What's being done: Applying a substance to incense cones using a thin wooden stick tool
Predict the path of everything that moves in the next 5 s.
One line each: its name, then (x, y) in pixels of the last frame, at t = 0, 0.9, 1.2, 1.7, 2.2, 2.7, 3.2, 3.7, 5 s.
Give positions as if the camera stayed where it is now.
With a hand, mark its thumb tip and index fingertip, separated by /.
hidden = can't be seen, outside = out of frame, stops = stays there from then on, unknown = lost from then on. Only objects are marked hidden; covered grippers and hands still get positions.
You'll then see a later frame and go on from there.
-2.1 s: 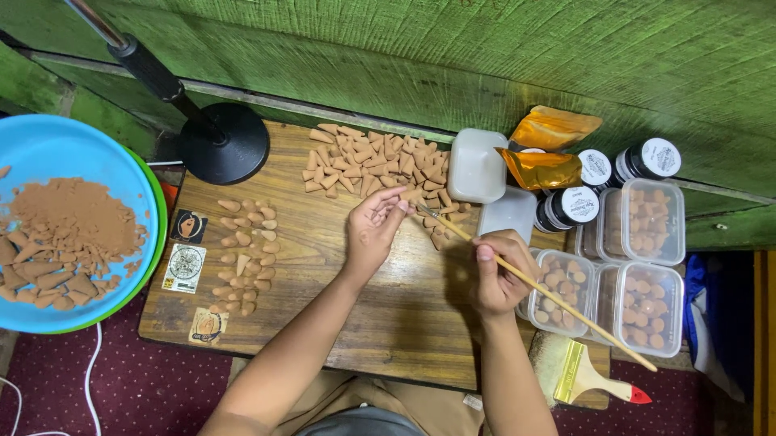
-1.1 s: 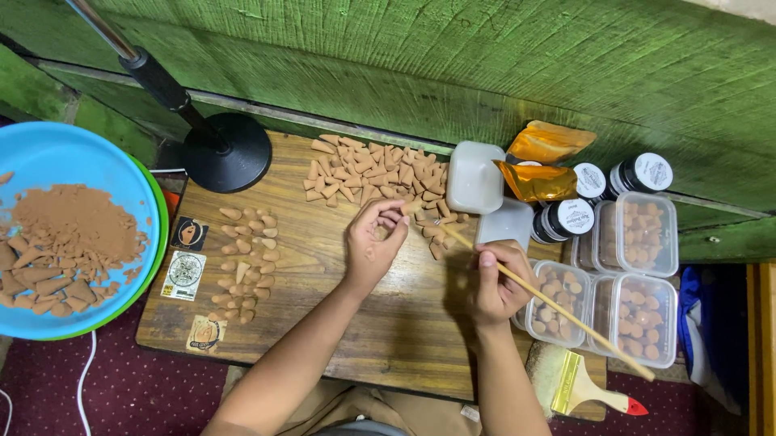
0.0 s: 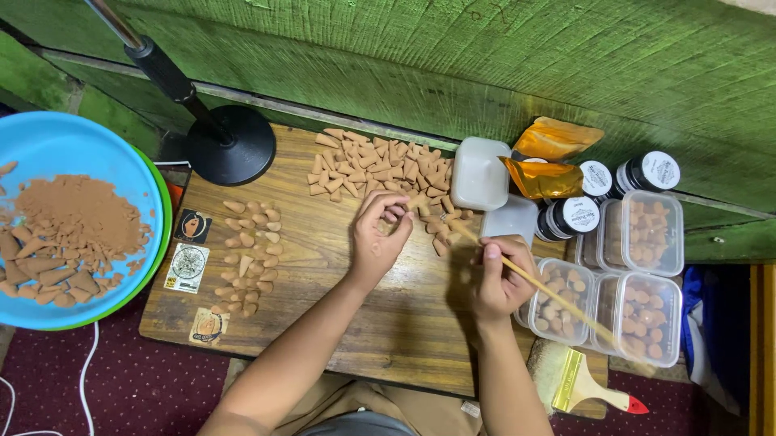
right hand: (491, 243)/(483, 245) (502, 247)/(491, 246) (505, 247)/(493, 246) (496, 239)/(486, 242) (513, 252)/(499, 251) (501, 247)/(490, 250) (504, 246)/(492, 248) (506, 247)/(495, 246) (494, 250)/(487, 250)

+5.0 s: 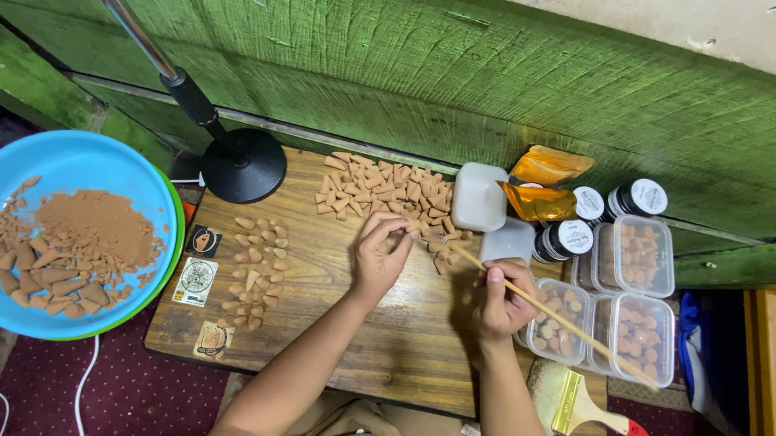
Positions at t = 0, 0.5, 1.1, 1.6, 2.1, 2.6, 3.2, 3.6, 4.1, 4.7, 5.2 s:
right hand: (495, 267)/(488, 268) (480, 277)/(474, 278) (509, 267)/(500, 267) (499, 269)/(490, 269) (503, 268)/(492, 270) (505, 272)/(495, 272) (510, 268)/(499, 267) (505, 274)/(495, 273) (505, 273)/(494, 272) (503, 262)/(494, 264) (507, 266)/(497, 265)

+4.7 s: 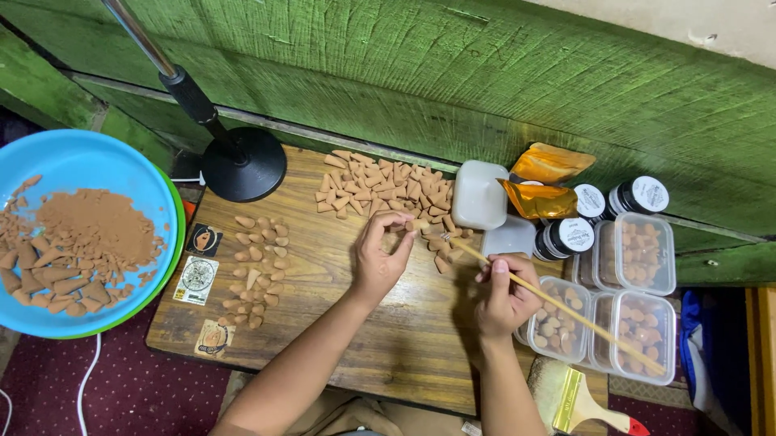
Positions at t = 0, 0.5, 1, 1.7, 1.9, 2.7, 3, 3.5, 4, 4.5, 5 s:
right hand: (502, 259)/(493, 261) (506, 262)/(495, 262) (507, 262)/(495, 261) (502, 262)/(492, 261) (509, 263)/(499, 263) (517, 257)/(504, 257) (512, 264)/(500, 262) stops

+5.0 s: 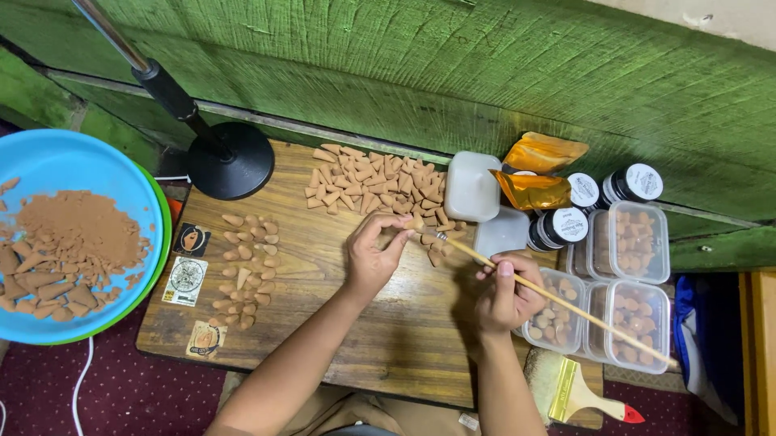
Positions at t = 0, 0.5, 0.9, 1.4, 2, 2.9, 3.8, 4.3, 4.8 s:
thin long wooden paintbrush: (548, 296) (547, 292) (540, 287) (549, 296) (547, 289) (549, 297) (550, 302) (536, 269) (497, 277)
small brown incense cone: (413, 224) (414, 221) (414, 223) (420, 225) (416, 228) (411, 225) (412, 223) (399, 222) (349, 269)
left hand: (413, 231)/(403, 230) (414, 227)/(410, 226) (413, 228)/(410, 226) (416, 228)/(412, 231) (414, 227)/(415, 224) (414, 231)/(407, 219) (410, 229)/(410, 220) (399, 224)/(399, 212) (348, 279)/(345, 274)
right hand: (506, 262)/(494, 261) (508, 260)/(495, 259) (501, 253)/(490, 255) (505, 256)/(496, 259) (510, 253)/(499, 254) (506, 264)/(496, 265) (510, 262)/(499, 262) (523, 254)/(509, 257) (445, 256)/(439, 260)

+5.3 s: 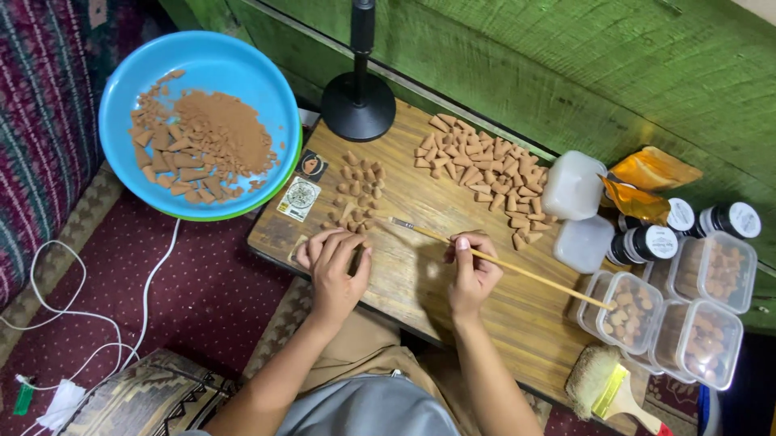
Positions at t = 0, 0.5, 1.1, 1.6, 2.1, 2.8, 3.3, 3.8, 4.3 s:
thin long wooden paintbrush: (497, 262) (472, 258) (474, 262) (534, 277) (630, 277) (600, 269) (610, 273) stops
left hand: (368, 247)/(367, 241) (362, 242)/(360, 241) (362, 246)/(357, 243) (419, 241)/(417, 234) (481, 212)/(487, 197) (484, 211)/(492, 200) (491, 203)/(498, 194) stops
right hand: (463, 239)/(453, 242) (436, 236)/(428, 240) (441, 240)/(433, 244) (509, 250)/(497, 249) (600, 231)/(586, 234) (559, 225)/(550, 227) (578, 233)/(564, 235) stops

